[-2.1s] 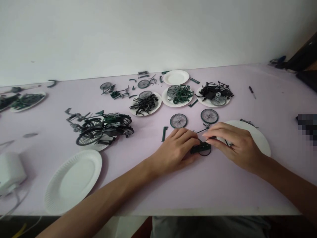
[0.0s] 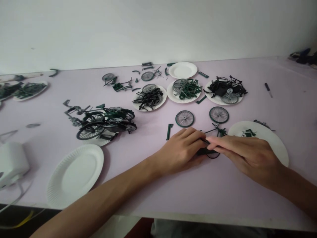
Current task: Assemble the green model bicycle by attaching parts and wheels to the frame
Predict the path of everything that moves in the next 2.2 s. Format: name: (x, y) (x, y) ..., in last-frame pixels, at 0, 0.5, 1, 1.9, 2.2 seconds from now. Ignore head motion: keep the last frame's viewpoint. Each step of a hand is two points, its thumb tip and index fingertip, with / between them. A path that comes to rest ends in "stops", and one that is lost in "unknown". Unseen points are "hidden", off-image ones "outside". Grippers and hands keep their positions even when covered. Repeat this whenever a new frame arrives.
green model bicycle frame: (205, 144) (206, 145) (205, 146) (208, 140) (206, 138)
small black screwdriver: hidden hidden hidden (240, 138) (230, 142)
left hand: (207, 156)/(208, 148) (209, 156)/(207, 148) (206, 156)/(208, 148) (206, 151)/(207, 144) (204, 146)/(207, 140)
right hand: (217, 152)/(208, 141) (212, 153)/(209, 146) (217, 153)/(207, 148) (233, 137)/(224, 133) (216, 150)/(214, 134)

